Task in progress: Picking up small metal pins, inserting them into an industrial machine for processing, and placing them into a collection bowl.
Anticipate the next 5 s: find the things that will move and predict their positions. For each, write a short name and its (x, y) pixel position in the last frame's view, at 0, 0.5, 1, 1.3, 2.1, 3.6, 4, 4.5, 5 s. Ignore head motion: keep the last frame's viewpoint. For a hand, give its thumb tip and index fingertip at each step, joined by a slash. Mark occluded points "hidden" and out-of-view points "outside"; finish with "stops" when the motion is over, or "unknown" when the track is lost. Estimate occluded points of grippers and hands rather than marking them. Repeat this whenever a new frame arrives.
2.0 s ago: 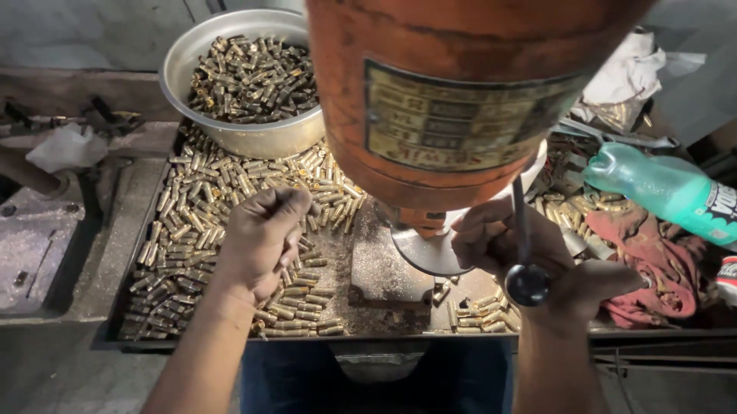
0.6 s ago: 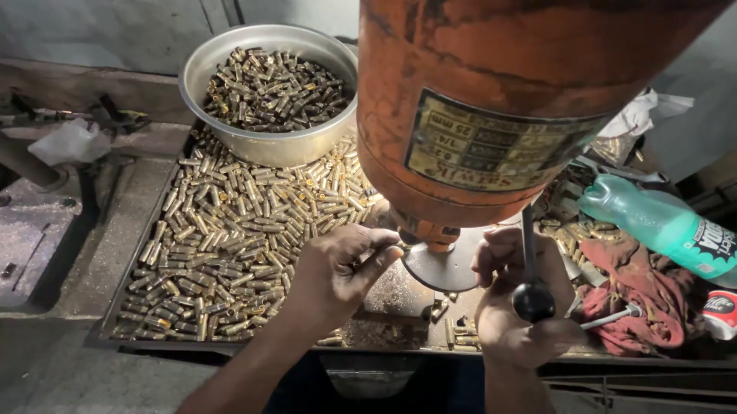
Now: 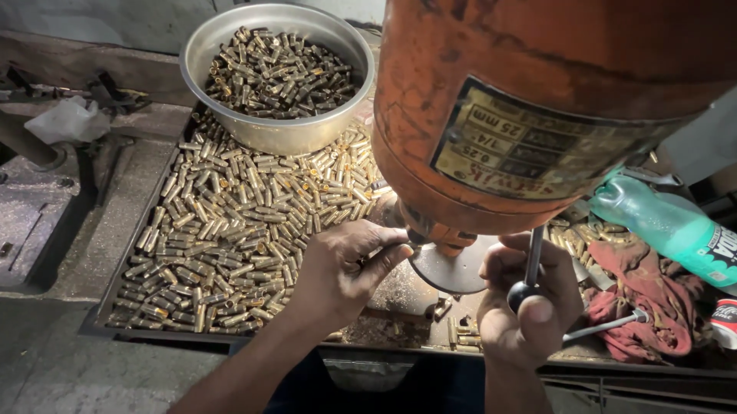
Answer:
metal feed lever with black ball knob: (525, 297) (513, 282) (553, 305) (552, 304) (550, 305) (549, 308) (549, 311) (557, 311) (565, 320)
small brass pin: hidden hidden hidden (348, 201) (386, 230) (405, 242) hidden hidden hidden
left hand: (407, 255)/(404, 236) (407, 254)/(405, 236) (327, 200)/(332, 197) (345, 205)/(349, 199) (379, 240)/(383, 231) (400, 254)/(404, 237) (271, 52)/(266, 51) (319, 80)/(332, 63) (310, 74)/(314, 49)
right hand: (547, 302)/(515, 243) (530, 283)/(515, 241) (592, 349)/(504, 234) (593, 348)/(505, 235) (601, 356)/(498, 238) (597, 348)/(509, 238) (593, 321)/(510, 247) (591, 308)/(521, 240) (608, 335)/(527, 253)

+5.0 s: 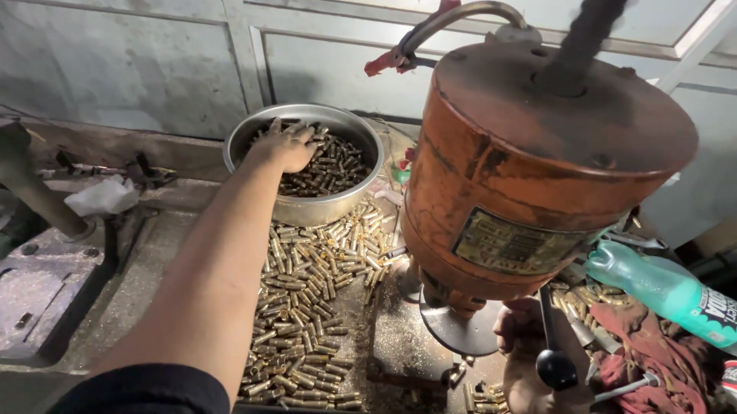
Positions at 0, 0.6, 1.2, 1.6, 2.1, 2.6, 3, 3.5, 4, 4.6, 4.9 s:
metal feed lever with black ball knob: (556, 368) (561, 370) (554, 366) (552, 379) (550, 364) (553, 369) (547, 369) (519, 353) (518, 352) (553, 368) (552, 366)
left hand: (318, 147)/(322, 127) (329, 175)/(333, 166) (327, 144)/(331, 120) (350, 253)/(355, 251) (339, 255)/(343, 260) (395, 316)/(395, 299) (411, 313)/(406, 298) (410, 313)/(405, 297) (410, 314)/(405, 298) (331, 271)/(334, 274) (331, 286)/(326, 282)
right hand: (592, 379)/(517, 304) (592, 369)/(520, 311) (596, 397)/(511, 300) (593, 407)/(584, 357) (597, 400)/(538, 349) (607, 403)/(568, 362) (594, 394)/(561, 361) (537, 363)/(536, 349) (535, 352)/(532, 336) (580, 377)/(505, 319) (587, 396)/(500, 333)

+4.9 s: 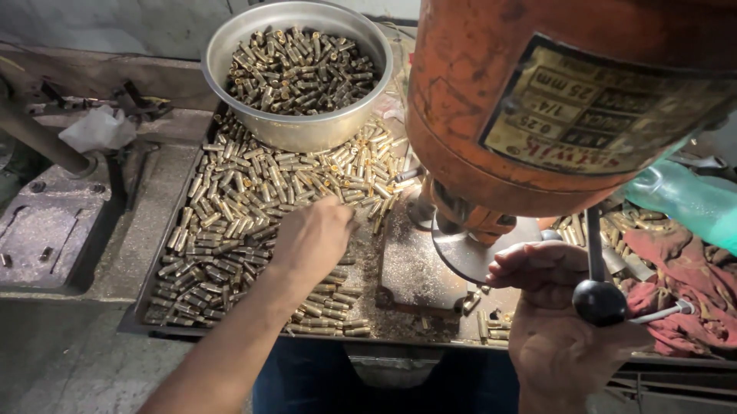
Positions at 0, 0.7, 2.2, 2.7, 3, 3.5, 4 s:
metal feed lever with black ball knob: (599, 301) (599, 305) (638, 308) (600, 298) (599, 299) (601, 306) (597, 306)
small brass pin: hidden (389, 220) (437, 238) hidden hidden hidden hidden
left hand: (346, 221)/(341, 216) (383, 225)/(388, 222) (434, 247)/(432, 231) (357, 215)/(354, 225) (355, 268)/(352, 256) (406, 247)/(396, 235) (429, 248)/(426, 232)
right hand: (643, 334)/(536, 267) (617, 316)/(529, 264) (624, 343)/(560, 270) (637, 342)/(537, 254) (638, 340)/(534, 255) (661, 362)/(540, 245) (653, 348)/(535, 246)

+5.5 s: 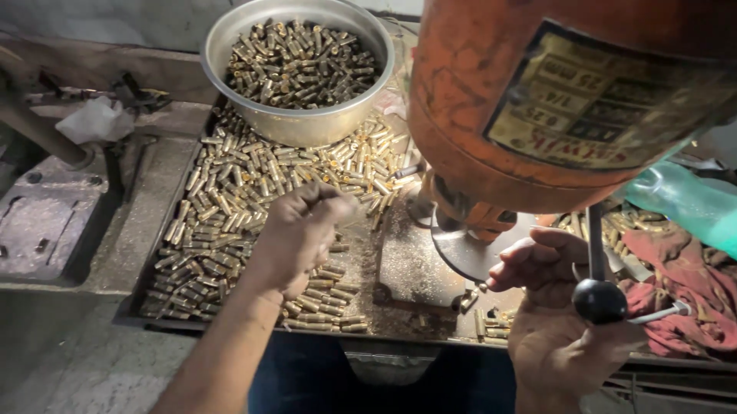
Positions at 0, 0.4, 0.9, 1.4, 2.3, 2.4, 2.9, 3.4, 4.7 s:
metal feed lever with black ball knob: (599, 300) (591, 299) (595, 302) (580, 298) (591, 303) (592, 302) (595, 297) (592, 304) (548, 281)
left hand: (349, 208)/(347, 214) (339, 249)/(337, 244) (412, 242)/(416, 229) (429, 242)/(423, 228) (422, 246)/(425, 228) (406, 238)/(412, 224) (347, 228)/(345, 219) (375, 233)/(374, 229) (426, 247)/(424, 225)
right hand: (647, 338)/(538, 235) (643, 342)/(536, 237) (648, 347)/(533, 237) (610, 311)/(537, 235) (640, 345)/(530, 236) (642, 345)/(530, 237) (640, 339)/(532, 236) (639, 341)/(530, 238) (560, 289)/(533, 248)

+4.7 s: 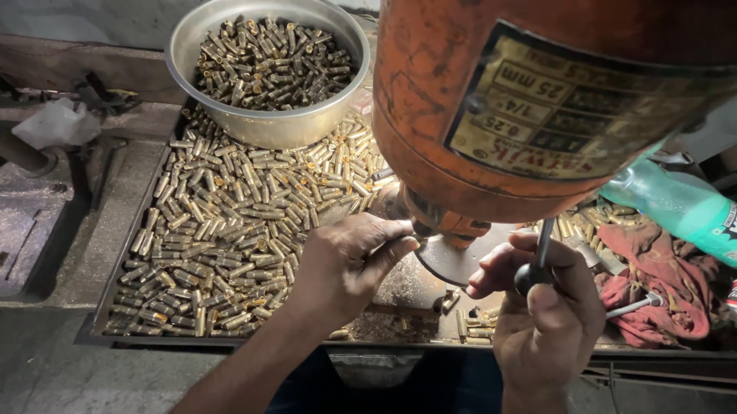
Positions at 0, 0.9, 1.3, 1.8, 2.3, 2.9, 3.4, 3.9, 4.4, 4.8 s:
metal feed lever with black ball knob: (534, 281) (581, 298) (578, 301) (578, 300) (577, 301) (578, 302) (581, 303) (571, 300) (537, 284) (572, 302)
small brass pin: hidden hidden hidden hidden hidden hidden (402, 232) (417, 238) stops
left hand: (412, 249)/(409, 227) (346, 280)/(349, 268) (334, 289)/(330, 291) (346, 253)/(333, 267) (319, 212)/(325, 221) (381, 243)/(385, 230) (393, 242)/(408, 224) (413, 246)/(407, 228) stops
right hand: (547, 289)/(519, 247) (635, 347)/(525, 232) (631, 345)/(522, 235) (632, 345)/(519, 235) (629, 347)/(519, 236) (626, 348)/(515, 237) (638, 354)/(519, 237) (638, 344)/(512, 239) (557, 283)/(519, 241) (625, 338)/(514, 241)

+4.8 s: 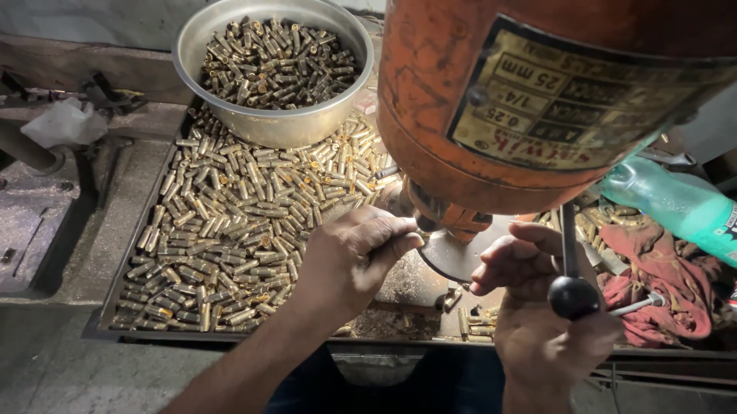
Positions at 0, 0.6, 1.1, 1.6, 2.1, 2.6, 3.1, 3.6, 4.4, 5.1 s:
metal feed lever with black ball knob: (573, 297) (578, 291) (580, 290) (577, 293) (548, 282) (531, 267) (578, 292) (585, 290) (582, 295) (563, 290)
small brass pin: hidden hidden hidden (416, 230) (419, 233) (419, 233) (395, 216) hidden hidden hidden
small brass pin: hidden hidden hidden hidden hidden hidden hidden hidden (392, 230) (420, 234)
left hand: (417, 244)/(411, 228) (348, 247)/(354, 242) (350, 275)/(347, 253) (411, 239)/(412, 222) (414, 243)/(412, 221) (414, 245)/(412, 222) (379, 224)/(382, 213) (333, 275)/(321, 266) (380, 237)/(379, 238) (414, 244)/(413, 227)
right hand: (625, 330)/(517, 238) (617, 316)/(586, 285) (630, 318)/(587, 284) (633, 312)/(587, 288) (572, 293)/(556, 282) (546, 270)/(541, 262) (661, 362)/(520, 266) (644, 347)/(522, 262) (655, 348)/(515, 246) (602, 289)/(524, 233)

